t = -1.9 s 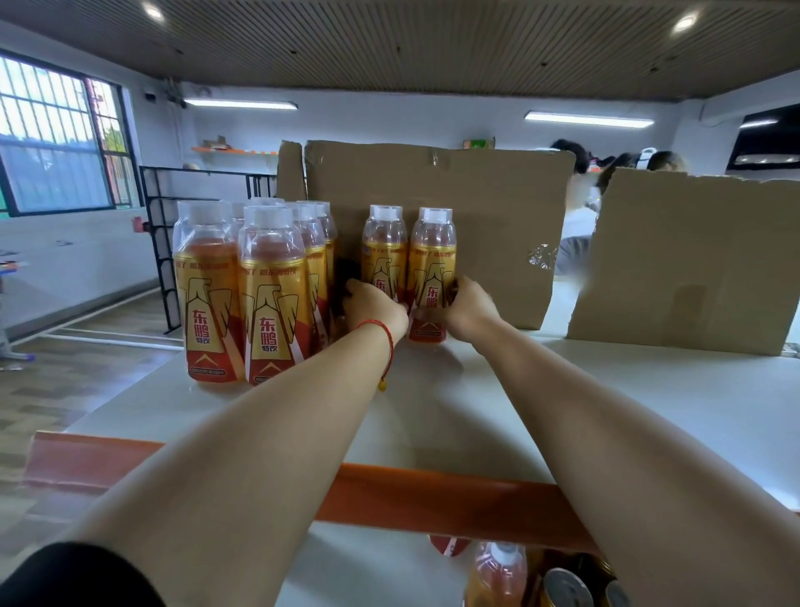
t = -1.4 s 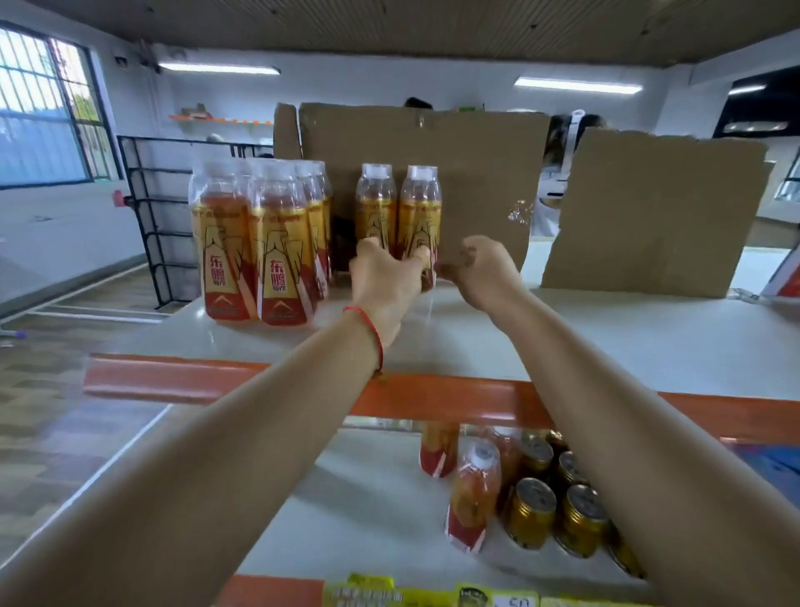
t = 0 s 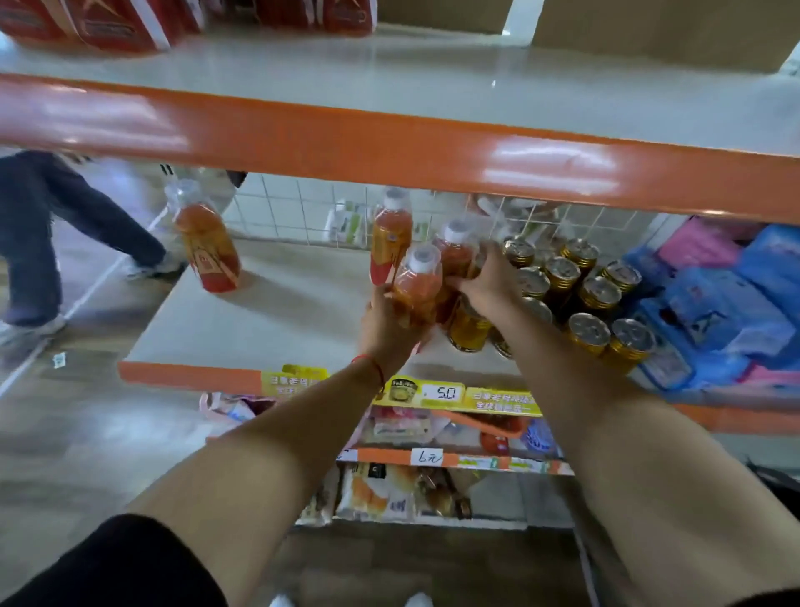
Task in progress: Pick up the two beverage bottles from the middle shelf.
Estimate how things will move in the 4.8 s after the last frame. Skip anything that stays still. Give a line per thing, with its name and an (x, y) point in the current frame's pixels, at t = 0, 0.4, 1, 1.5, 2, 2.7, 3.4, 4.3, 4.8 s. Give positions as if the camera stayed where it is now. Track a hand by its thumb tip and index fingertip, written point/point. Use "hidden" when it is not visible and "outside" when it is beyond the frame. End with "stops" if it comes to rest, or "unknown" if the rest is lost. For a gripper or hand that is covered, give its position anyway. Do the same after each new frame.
orange energy drink bottle: (416, 290) (398, 290) (314, 307) (309, 305) (307, 306) (307, 305) (305, 304) (308, 304) (292, 323)
orange energy drink bottle: (455, 260) (440, 268) (367, 300) (365, 306) (362, 306) (359, 303) (358, 304) (358, 302) (353, 320)
left hand: (438, 324)/(400, 293) (422, 317)/(392, 295) (323, 339)/(310, 301) (307, 337)/(290, 296) (305, 348)/(291, 296) (308, 334)/(296, 288) (325, 339)/(290, 286) (324, 348)/(286, 284) (306, 376)/(256, 297)
right hand: (446, 277)/(475, 243) (421, 276)/(450, 245) (342, 318)/(377, 267) (346, 345)/(378, 297) (366, 352)/(374, 294) (337, 344)/(376, 295) (335, 336)/(371, 291) (330, 337)/(375, 296) (317, 363)/(371, 311)

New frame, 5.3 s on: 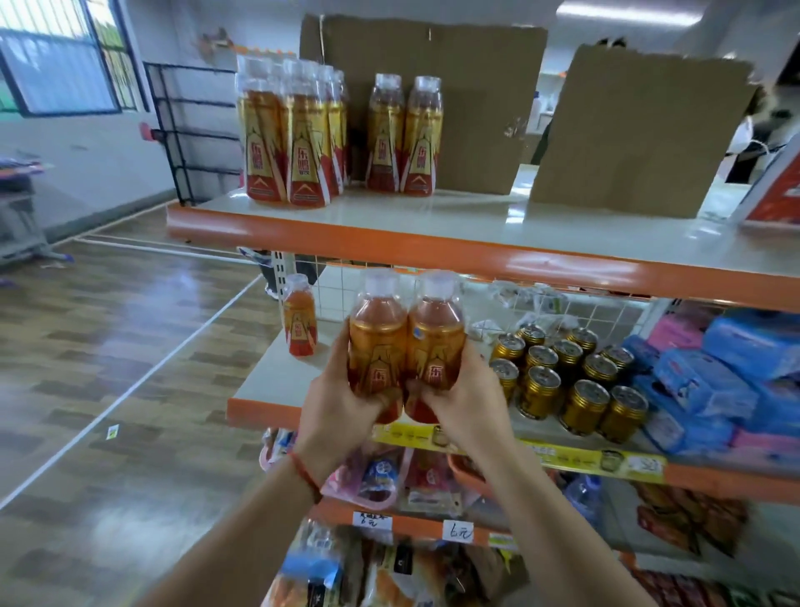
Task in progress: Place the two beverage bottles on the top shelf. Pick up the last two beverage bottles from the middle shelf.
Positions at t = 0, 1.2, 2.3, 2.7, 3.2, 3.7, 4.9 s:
orange energy drink bottle: (378, 345) (389, 107) (385, 141) (383, 141) (384, 141) (383, 139) (376, 185)
orange energy drink bottle: (435, 345) (435, 111) (423, 142) (422, 142) (424, 141) (423, 142) (411, 188)
left hand: (400, 389)/(360, 317) (394, 139)/(374, 105) (389, 167)/(355, 124) (391, 168)/(353, 128) (390, 168)/(357, 132) (391, 167)/(359, 130) (323, 324)/(296, 322)
right hand: (410, 379)/(445, 341) (412, 131)/(451, 118) (402, 161)/(440, 142) (402, 162)/(439, 143) (403, 161)/(439, 142) (401, 160)/(441, 140) (420, 324)/(439, 319)

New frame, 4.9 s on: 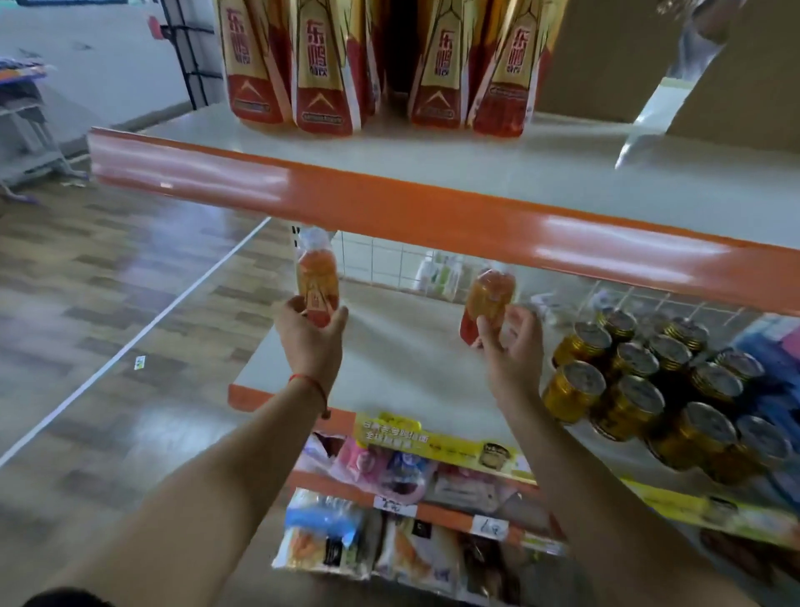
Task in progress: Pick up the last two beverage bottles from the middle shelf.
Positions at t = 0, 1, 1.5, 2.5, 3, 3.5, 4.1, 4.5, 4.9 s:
orange energy drink bottle: (318, 278) (331, 272) (414, 322) (414, 337) (409, 338) (408, 340) (410, 341) (409, 363) (463, 299)
orange energy drink bottle: (488, 304) (485, 300) (485, 304) (464, 350) (460, 352) (454, 352) (455, 354) (475, 378) (631, 331)
left hand: (346, 307)/(311, 300) (352, 297)/(321, 279) (425, 360)/(398, 326) (420, 368)/(390, 330) (408, 372)/(393, 333) (404, 377)/(398, 335) (412, 380)/(403, 338) (417, 414)/(409, 345) (461, 377)/(450, 282)
right hand: (478, 318)/(503, 308) (465, 306)/(502, 294) (468, 305)/(500, 295) (432, 366)/(471, 335) (440, 388)/(470, 341) (436, 384)/(460, 339) (434, 381)/(457, 343) (446, 414)/(470, 353) (547, 420)/(566, 319)

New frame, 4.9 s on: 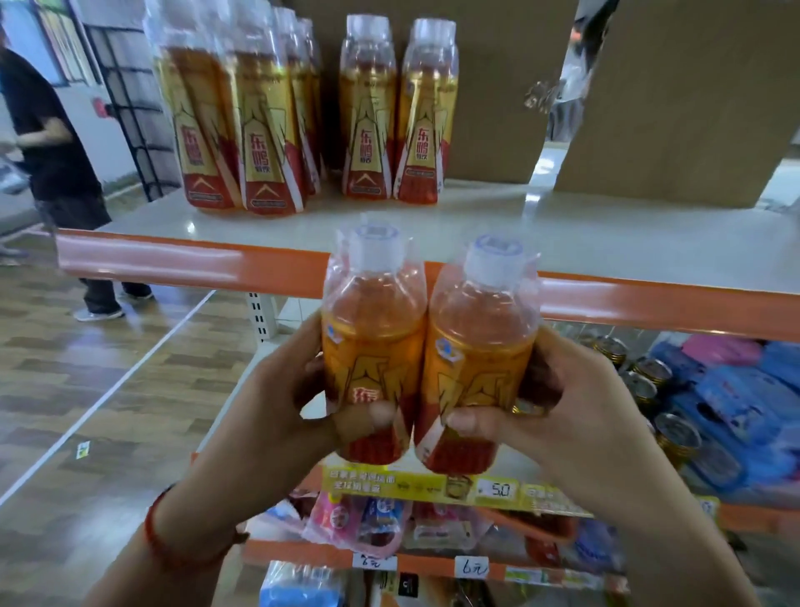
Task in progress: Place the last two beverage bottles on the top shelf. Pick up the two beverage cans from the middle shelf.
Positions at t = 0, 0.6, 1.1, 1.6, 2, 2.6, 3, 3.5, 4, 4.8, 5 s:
orange energy drink bottle: (372, 344) (369, 43) (365, 110) (359, 133) (358, 134) (360, 132) (363, 127) (356, 163) stops
orange energy drink bottle: (475, 354) (468, 41) (427, 111) (421, 130) (422, 131) (425, 135) (427, 132) (422, 169) stops
gold Red Bull can: (564, 415) (564, 415) (564, 415) (564, 415) (564, 415) (564, 415) (564, 415) (564, 415) (570, 417) (580, 420) (571, 419)
left hand: (390, 405)/(378, 329) (379, 74)/(359, 23) (387, 118)/(343, 76) (375, 141)/(355, 113) (385, 167)/(334, 129) (389, 164)/(333, 126) (376, 160)/(329, 142) (447, 243)/(445, 217) (566, 360)/(558, 328) (534, 424)/(502, 384) (546, 427)/(514, 388)
right hand: (455, 428)/(464, 348) (435, 64)/(480, 19) (403, 114)/(441, 91) (399, 133)/(435, 99) (403, 135)/(422, 103) (410, 136)/(444, 91) (410, 142)/(443, 108) (456, 197)/(476, 156) (611, 335)/(605, 291) (581, 418)/(596, 394) (564, 421)/(583, 382)

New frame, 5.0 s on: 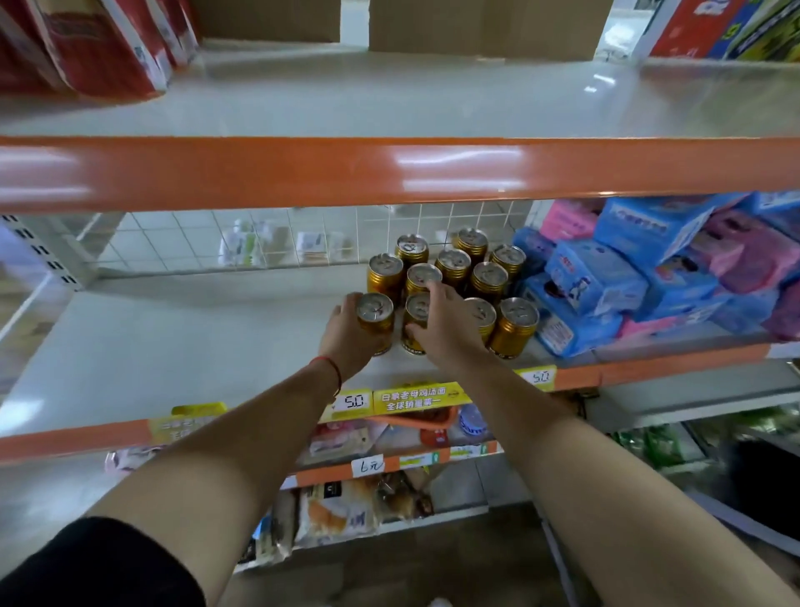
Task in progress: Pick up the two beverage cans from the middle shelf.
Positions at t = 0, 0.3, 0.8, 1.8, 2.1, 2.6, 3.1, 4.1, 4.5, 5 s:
gold Red Bull can: (375, 323) (370, 324) (321, 356) (316, 356) (318, 355) (319, 354) (324, 355) (323, 354) (321, 354) (317, 353)
gold Red Bull can: (418, 322) (415, 322) (375, 341) (379, 342) (375, 345) stops
left hand: (396, 335)/(366, 300) (385, 339)/(364, 301) (320, 378)/(320, 329) (317, 364)/(308, 328) (315, 366)/(309, 325) (323, 377)/(309, 332) (329, 377)/(318, 330) (335, 367)/(314, 329) (334, 356)/(317, 315) (333, 356)/(316, 316)
right hand: (410, 325)/(429, 282) (422, 326)/(422, 286) (364, 341)/(376, 298) (372, 353)/(370, 303) (377, 359)/(363, 309) (373, 371)/(374, 314) (360, 368)/(372, 314) (358, 367)/(373, 315) (368, 370)/(373, 317) (371, 372)/(366, 310)

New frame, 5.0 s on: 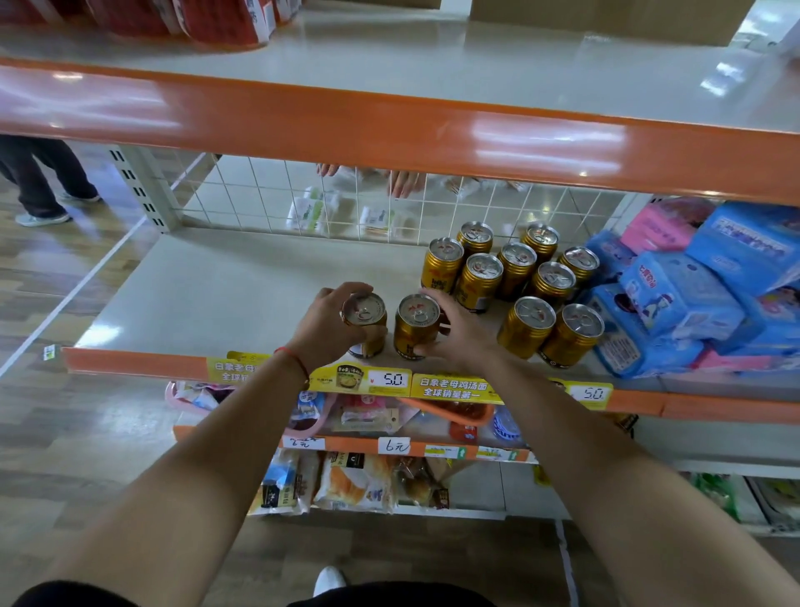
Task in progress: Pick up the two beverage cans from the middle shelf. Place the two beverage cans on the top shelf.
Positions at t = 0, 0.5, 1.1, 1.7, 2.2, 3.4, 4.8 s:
gold Red Bull can: (365, 325) (366, 329) (363, 326) (367, 325) (364, 323) (362, 235) outside
gold Red Bull can: (416, 325) (416, 326) (414, 325) (413, 326) (412, 321) (549, 242) outside
left hand: (380, 331)/(370, 289) (377, 333)/(367, 294) (371, 362)/(353, 317) (372, 357)/(359, 312) (369, 356)/(357, 312) (386, 258)/(380, 186) outside
right hand: (415, 353)/(420, 292) (414, 347)/(422, 292) (405, 356)/(420, 296) (397, 352)/(420, 311) (396, 345)/(418, 296) (518, 268)/(530, 184) outside

